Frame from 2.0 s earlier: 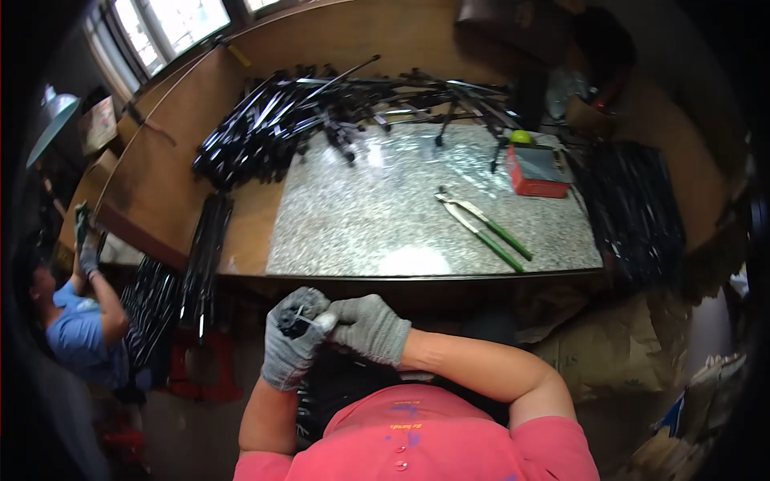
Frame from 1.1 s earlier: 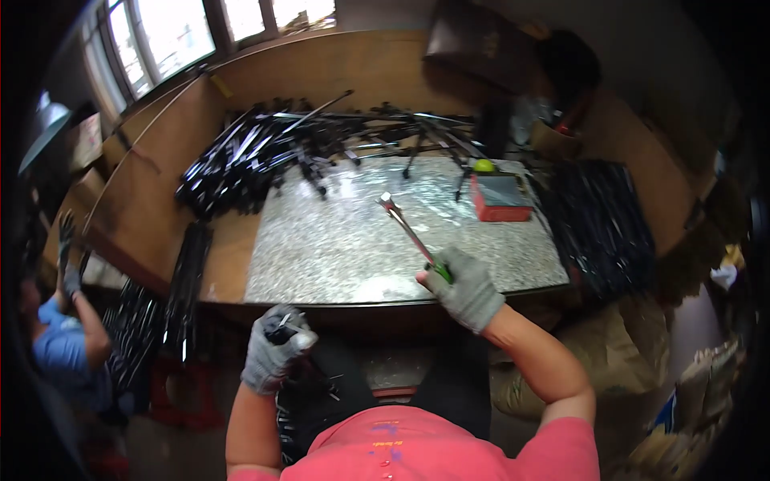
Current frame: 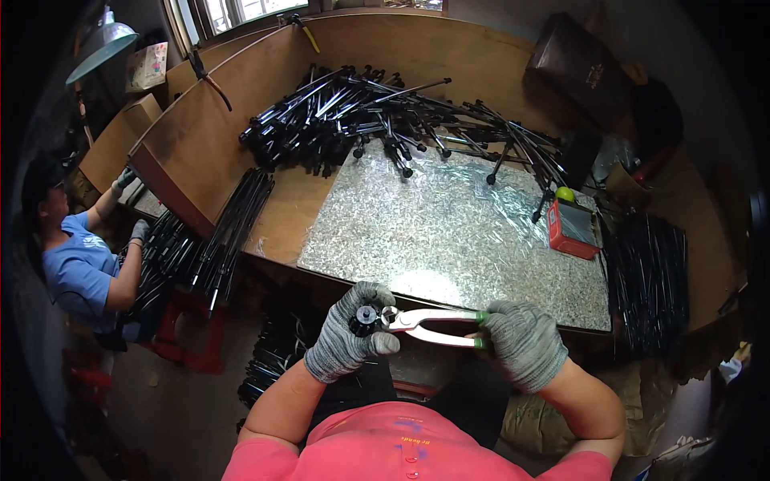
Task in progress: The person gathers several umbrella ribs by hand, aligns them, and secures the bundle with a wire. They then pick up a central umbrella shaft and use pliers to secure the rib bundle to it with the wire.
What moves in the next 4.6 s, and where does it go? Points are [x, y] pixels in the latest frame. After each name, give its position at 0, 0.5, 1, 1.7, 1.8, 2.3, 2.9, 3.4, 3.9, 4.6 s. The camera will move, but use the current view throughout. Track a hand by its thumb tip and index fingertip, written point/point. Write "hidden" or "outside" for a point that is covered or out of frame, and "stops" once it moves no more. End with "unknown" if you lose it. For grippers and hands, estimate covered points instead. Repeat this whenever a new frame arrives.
green-handled pliers: [455, 328] [453, 337] [433, 349] [453, 348] [455, 348] [443, 354] [544, 276] stops
black umbrella shaft with ribs attached: [366, 322] [369, 330] [368, 324] [365, 329] [367, 332] [362, 335] [329, 279] [393, 278] [330, 313] [344, 316]
left hand: [402, 341]/[390, 301] [412, 361]/[401, 315] [402, 355]/[395, 310] [398, 363]/[395, 322] [405, 367]/[401, 328] [409, 351]/[397, 324] [196, 236]/[216, 240] [305, 351]/[324, 314] [332, 310]/[323, 288] [340, 317]/[335, 290]
right hand: [477, 342]/[486, 326] [457, 364]/[465, 325] [448, 366]/[440, 348] [473, 372]/[480, 315] [476, 375]/[483, 317] [459, 375]/[467, 326] [420, 383]/[416, 353] [368, 297]/[365, 299] [363, 328]/[373, 284] [355, 336]/[360, 326]

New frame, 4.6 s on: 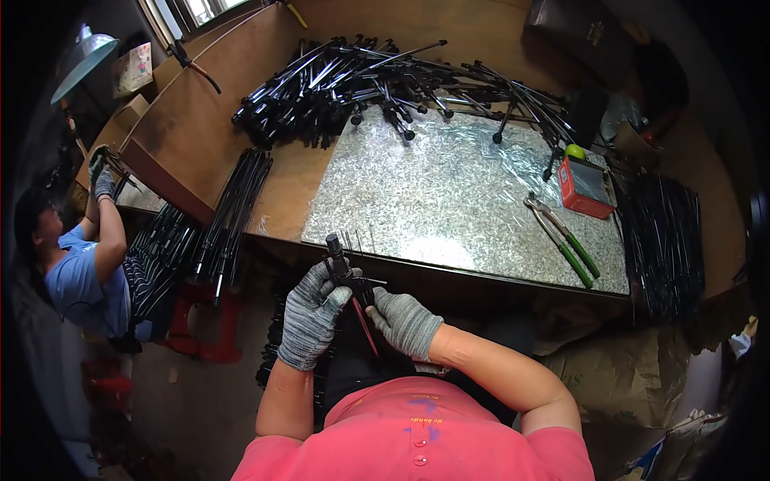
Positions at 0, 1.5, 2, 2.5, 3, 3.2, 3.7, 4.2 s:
black umbrella shaft with ribs attached: [354, 290] [343, 288] [335, 289] [337, 283] [335, 270] [340, 269] [342, 267] [346, 266]
right hand: [367, 310]/[372, 299] [357, 309]/[352, 288] [349, 308]/[344, 286] [348, 312]/[348, 273] [344, 298]/[353, 256] [358, 298]/[358, 253] [363, 294]/[355, 275] [356, 293]/[365, 287]

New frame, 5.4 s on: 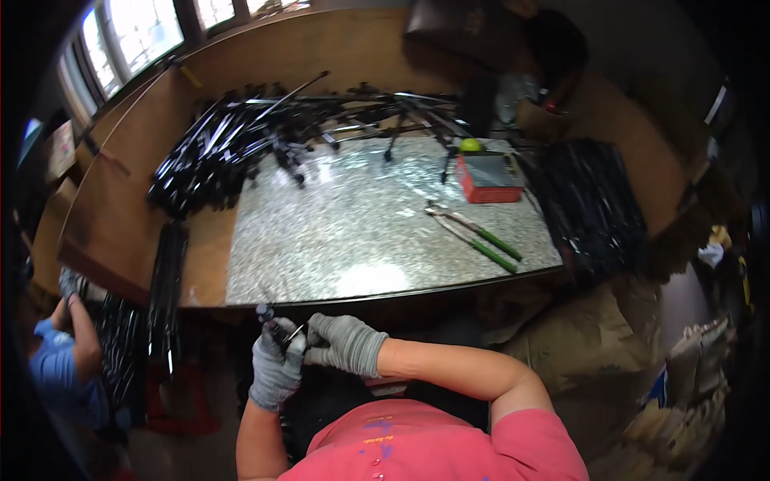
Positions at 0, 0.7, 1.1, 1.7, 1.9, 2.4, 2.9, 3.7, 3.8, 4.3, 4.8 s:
green-handled pliers: [472, 233] [459, 225] [371, 307] [368, 315] [375, 347] [393, 373] [375, 344] [369, 335] [368, 334] [373, 335] [372, 356]
black umbrella shaft with ribs attached: [282, 337] [292, 325] [290, 333] [287, 326] [292, 337] [285, 336] [274, 334] [279, 338] [279, 338] [282, 341] [286, 345]
left hand: [302, 338]/[295, 332] [320, 330]/[308, 327] [333, 355]/[310, 312] [321, 337]/[313, 311] [321, 358]/[320, 328] [322, 359]/[317, 327] [303, 362]/[305, 320] [311, 367]/[310, 318] [314, 366]/[311, 319] [321, 351]/[316, 328] [323, 367]/[324, 336]
right hand: [311, 348]/[320, 331] [460, 244]/[470, 242] [399, 293]/[393, 279] [398, 316]/[396, 299] [395, 366]/[399, 347] [390, 361]/[383, 355] [387, 347]/[396, 335] [384, 340]/[379, 319] [383, 337]/[378, 317] [385, 348]/[381, 325] [372, 376]/[369, 363]

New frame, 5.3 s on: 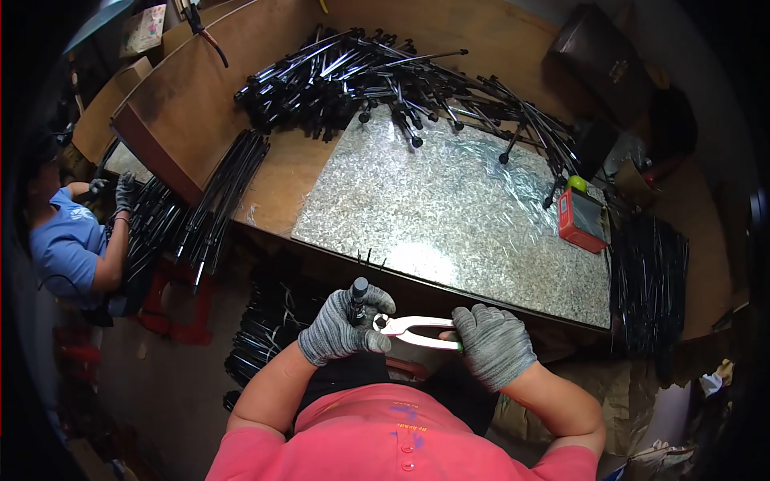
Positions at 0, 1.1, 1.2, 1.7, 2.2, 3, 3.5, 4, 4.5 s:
green-handled pliers: [440, 333] [524, 263] stops
black umbrella shaft with ribs attached: [357, 309] [311, 265] [264, 199] [244, 180] hidden hidden hidden hidden hidden
bundle of thin black umbrella ribs: hidden hidden hidden [609, 264] [620, 271] [510, 195] [446, 119] [365, 152] [383, 184]
left hand: [390, 348]/[388, 310] [336, 319]/[350, 308] [265, 257]/[276, 248] [243, 228]/[262, 208] [397, 267]/[419, 254] [509, 232]/[494, 155] [488, 97]/[460, 47] [336, 86]/[333, 60] [276, 153]/[302, 141]
right hand: [446, 335]/[464, 325] [541, 278]/[559, 271] [565, 272]/[576, 269] [600, 268]/[611, 265] [618, 265]/[624, 267] [546, 202]/[556, 180] [417, 202]/[439, 157] [434, 243]/[435, 228] [455, 218]/[457, 224]

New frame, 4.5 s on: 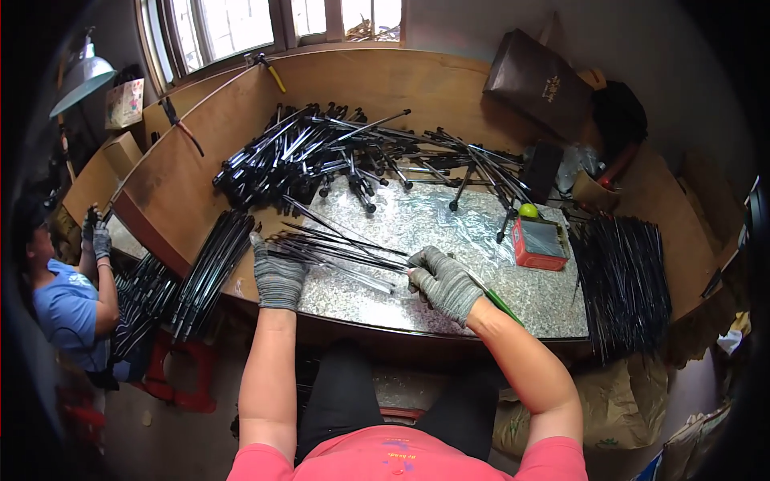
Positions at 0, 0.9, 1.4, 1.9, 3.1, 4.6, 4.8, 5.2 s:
bundle of thin black umbrella ribs: [346, 250] [342, 264] [366, 243] [371, 257] [412, 267] [414, 287] stops
left hand: [256, 231]/[277, 219] [259, 239]/[292, 220] [274, 263]/[273, 245] [326, 205]/[367, 202] [415, 237]/[418, 229] [401, 288]/[400, 264] [410, 299]/[407, 278] [408, 295]/[410, 280]
right hand: [410, 270]/[413, 275] [419, 289]/[416, 303] [440, 313]/[434, 331] [453, 352]/[436, 364] [430, 376]/[432, 363] [415, 282]/[420, 262] [410, 313]/[409, 284] [408, 318]/[394, 288]

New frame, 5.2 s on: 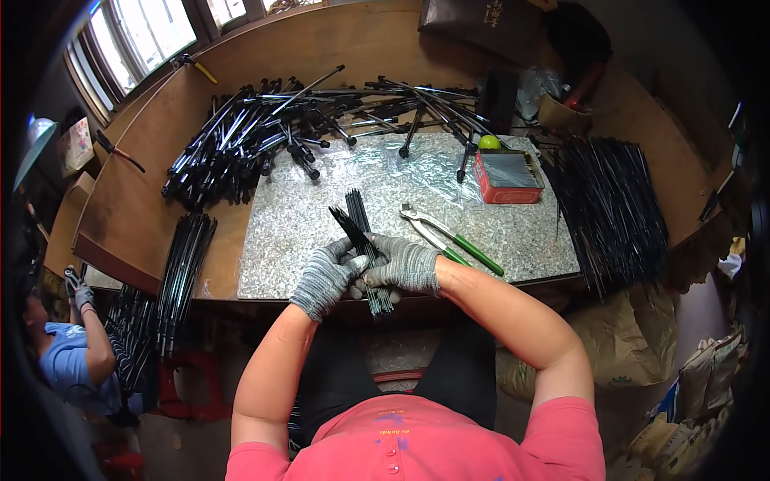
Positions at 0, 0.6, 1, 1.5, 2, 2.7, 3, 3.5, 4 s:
bundle of thin black umbrella ribs: [367, 250] [373, 239] [374, 237] [374, 234] [373, 235] [375, 240] [349, 247] [360, 257] [365, 255]
left hand: [365, 259]/[366, 241] [337, 252]/[339, 236] [361, 236]/[355, 218] [369, 230]/[365, 220] [372, 225]/[371, 215] [381, 214]/[379, 195] [360, 220]/[370, 209] [377, 204]/[381, 193] [384, 204]/[387, 192]
right hand: [366, 285]/[348, 255] [378, 264]/[374, 240] [399, 227]/[399, 210] [373, 222]/[375, 210] [371, 218]/[372, 207] [363, 232]/[361, 221] [452, 176]/[449, 165] [507, 146]/[503, 145] [424, 215]/[403, 206]

